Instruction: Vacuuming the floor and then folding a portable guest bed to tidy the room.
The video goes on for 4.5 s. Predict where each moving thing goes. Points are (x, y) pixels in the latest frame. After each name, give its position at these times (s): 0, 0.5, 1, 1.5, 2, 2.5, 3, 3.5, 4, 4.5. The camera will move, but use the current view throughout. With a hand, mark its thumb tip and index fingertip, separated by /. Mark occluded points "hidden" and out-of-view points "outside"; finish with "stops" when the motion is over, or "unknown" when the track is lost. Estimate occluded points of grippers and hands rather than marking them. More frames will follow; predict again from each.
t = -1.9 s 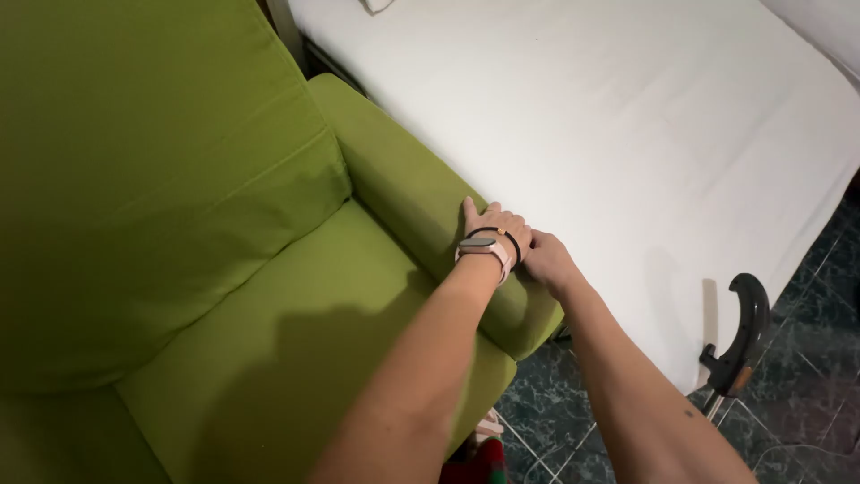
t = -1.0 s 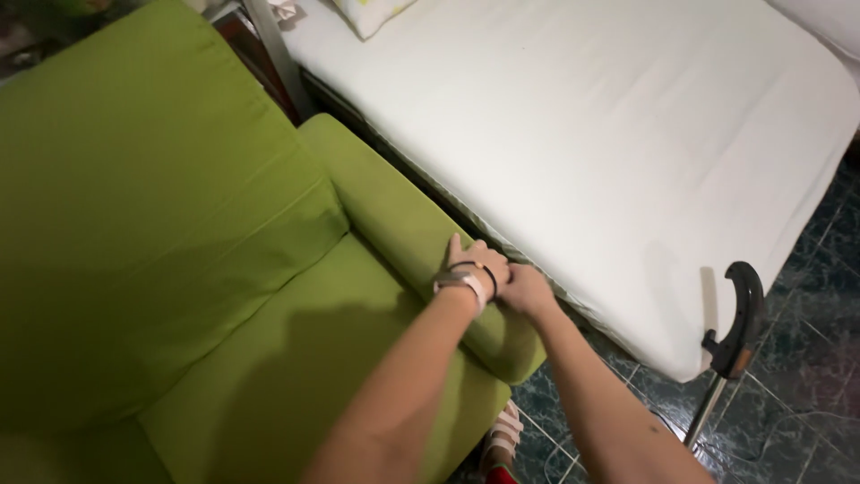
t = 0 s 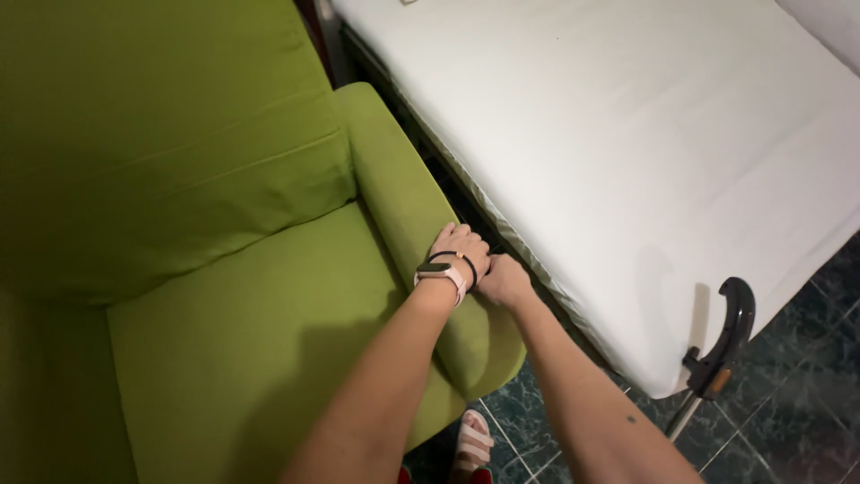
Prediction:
green armchair: (242, 262) (248, 285) (240, 303) (230, 315) (243, 333) (244, 348) (202, 354) (158, 366) (149, 316) (147, 285)
left hand: (485, 257)/(480, 255) (475, 331)/(474, 314) (499, 332)/(495, 324) (489, 367)/(480, 353) (507, 413)/(496, 392) (519, 469)/(510, 446) (455, 417)/(455, 399) (406, 299)/(408, 295) (351, 218)/(351, 211) (320, 123)/(302, 94)
right hand: (472, 271)/(483, 274) (471, 338)/(485, 329) (486, 340)/(495, 344) (475, 373)/(479, 371) (491, 417)/(494, 412) (505, 477)/(506, 478) (471, 450)/(477, 442) (405, 333)/(406, 337) (354, 216)/(357, 212) (301, 72)/(296, 88)

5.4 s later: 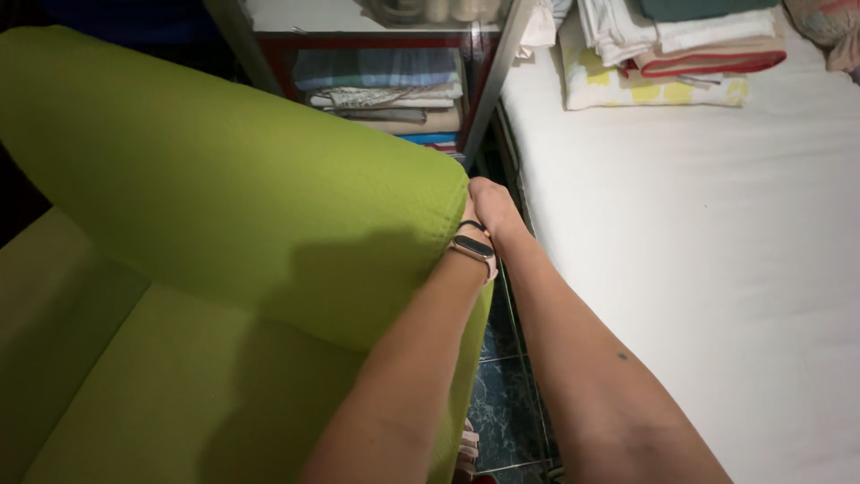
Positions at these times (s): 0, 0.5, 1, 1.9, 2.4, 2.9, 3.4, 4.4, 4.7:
green armchair: (242, 296) (245, 315) (252, 304) (295, 354) stops
left hand: (486, 258)/(482, 222) (463, 243)/(458, 229) (472, 324)/(471, 301) outside/(507, 473) outside outside outside outside outside
right hand: (475, 186)/(464, 200) (466, 210)/(455, 221) (470, 291)/(481, 283) (529, 470)/(530, 470) outside outside outside outside outside

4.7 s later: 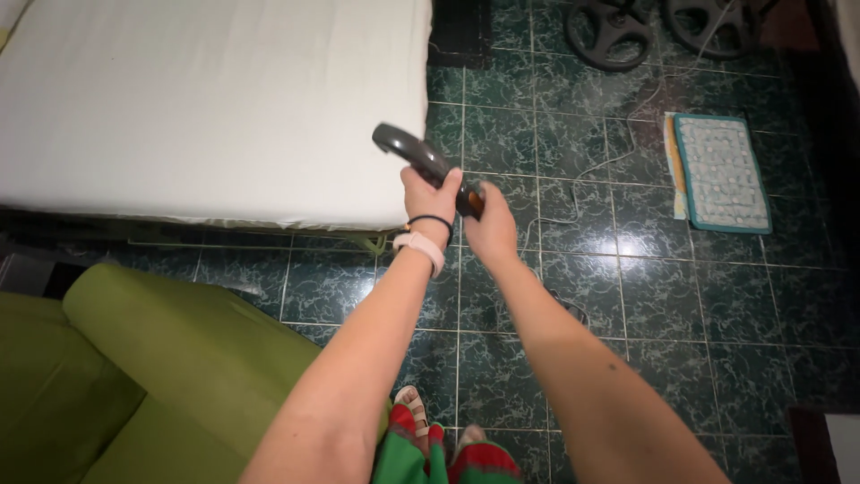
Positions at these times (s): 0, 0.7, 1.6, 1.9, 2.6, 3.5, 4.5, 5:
black corded stick vacuum cleaner: (473, 208) (604, 288) (744, 405) (752, 384) (780, 349) (767, 353) (754, 361) (769, 378)
left hand: (459, 169)/(430, 163) (554, 249)/(553, 231) (666, 408)/(690, 398) (700, 353)/(693, 351) (737, 330)/(729, 327) (726, 324)/(722, 312) (712, 316)/(705, 313) (707, 323)/(699, 320)
right hand: (473, 216)/(485, 185) (588, 244)/(556, 248) (691, 395)/(687, 397) (680, 400)/(681, 407) (721, 412)/(728, 423) (768, 420)/(780, 435) (792, 426)/(797, 434) (847, 464)/(844, 463)

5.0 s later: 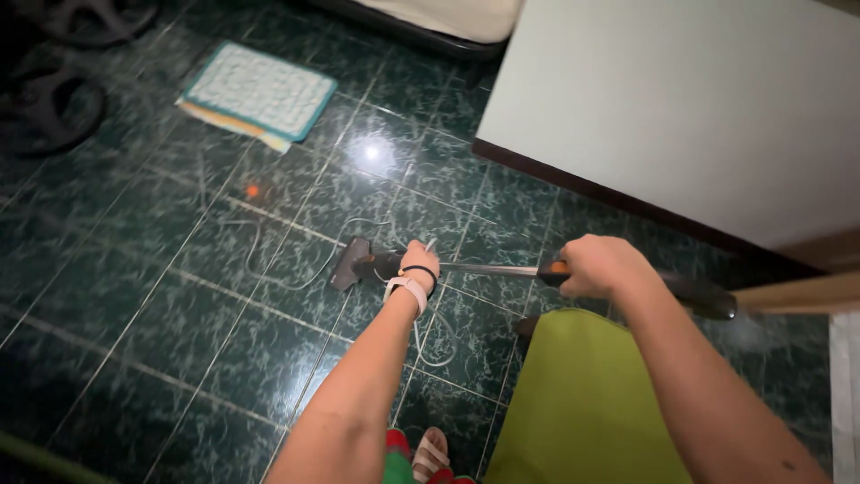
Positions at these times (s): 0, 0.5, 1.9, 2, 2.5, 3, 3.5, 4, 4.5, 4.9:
black corded stick vacuum cleaner: (484, 269) (473, 262) (394, 235) (382, 235) (299, 293) (256, 343) (225, 421) outside outside outside
left hand: (427, 249)/(423, 249) (447, 258)/(439, 233) (398, 227)/(397, 237) (386, 222)/(390, 232) (326, 231)/(330, 235) (259, 262)/(273, 271) (230, 345)/(239, 346) (207, 446)/(205, 451) outside outside
right hand: (572, 291)/(571, 278) (542, 270)/(541, 255) (452, 201)/(440, 188) (438, 199)/(425, 186) (356, 182)/(341, 173) (281, 237)/(265, 229) (240, 317)/(223, 315) (236, 403)/(216, 398) (181, 470)/(159, 462) outside/(154, 478)

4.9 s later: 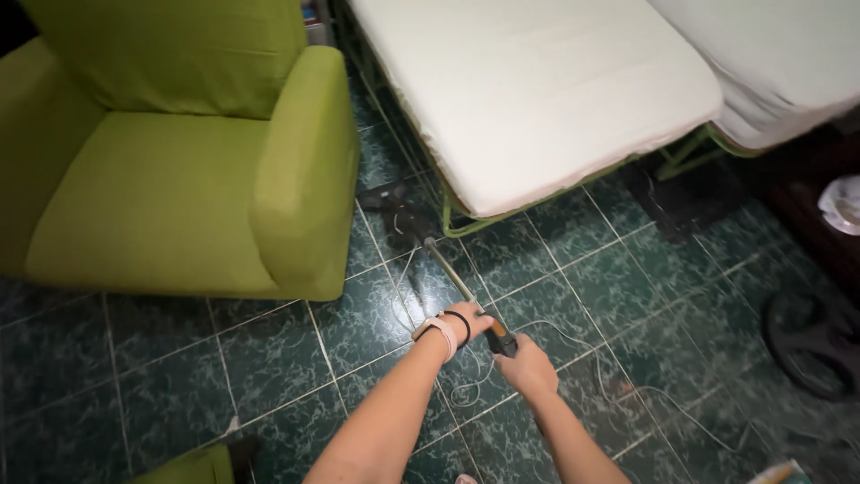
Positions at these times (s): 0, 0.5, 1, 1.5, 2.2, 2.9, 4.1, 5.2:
black corded stick vacuum cleaner: (453, 274) (410, 246) (383, 252) (392, 332) (399, 449) outside (594, 452) (691, 286)
left hand: (491, 319)/(480, 315) (435, 294)/(428, 286) (398, 290)/(398, 285) (415, 360)/(414, 354) (443, 473)/(437, 461) outside outside/(661, 461) (742, 314)/(731, 296)
right hand: (496, 357)/(513, 348) (422, 306)/(443, 305) (395, 321)/(407, 326) (419, 417)/(434, 429) outside outside outside (824, 306)/(828, 296)

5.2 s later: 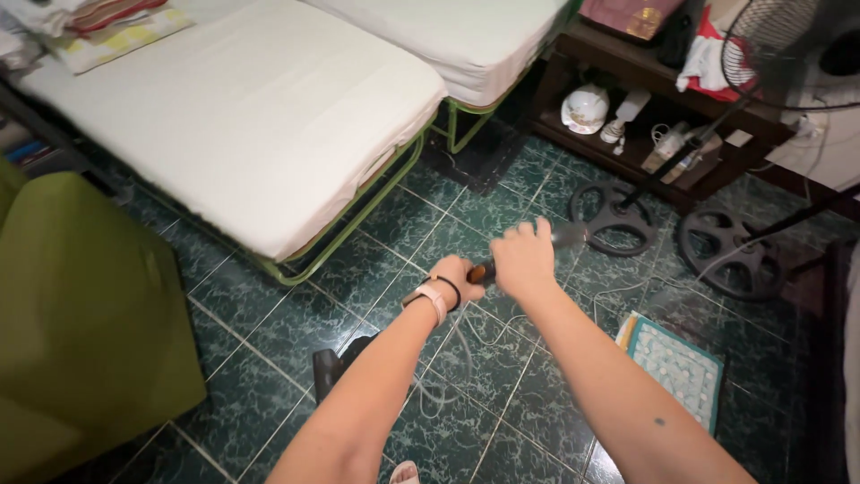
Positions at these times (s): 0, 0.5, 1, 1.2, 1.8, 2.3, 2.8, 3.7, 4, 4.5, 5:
black corded stick vacuum cleaner: (430, 296) (470, 191) (480, 115) (482, 83) (504, 19) outside outside outside outside outside outside
left hand: (479, 293)/(472, 280) (494, 194)/(484, 186) (504, 109)/(488, 105) (506, 76)/(491, 75) (522, 5)/(516, 2) outside outside outside outside outside outside
right hand: (503, 270)/(503, 259) (502, 146)/(538, 140) (501, 56)/(513, 54) (497, 26)/(510, 22) outside outside outside outside outside outside outside

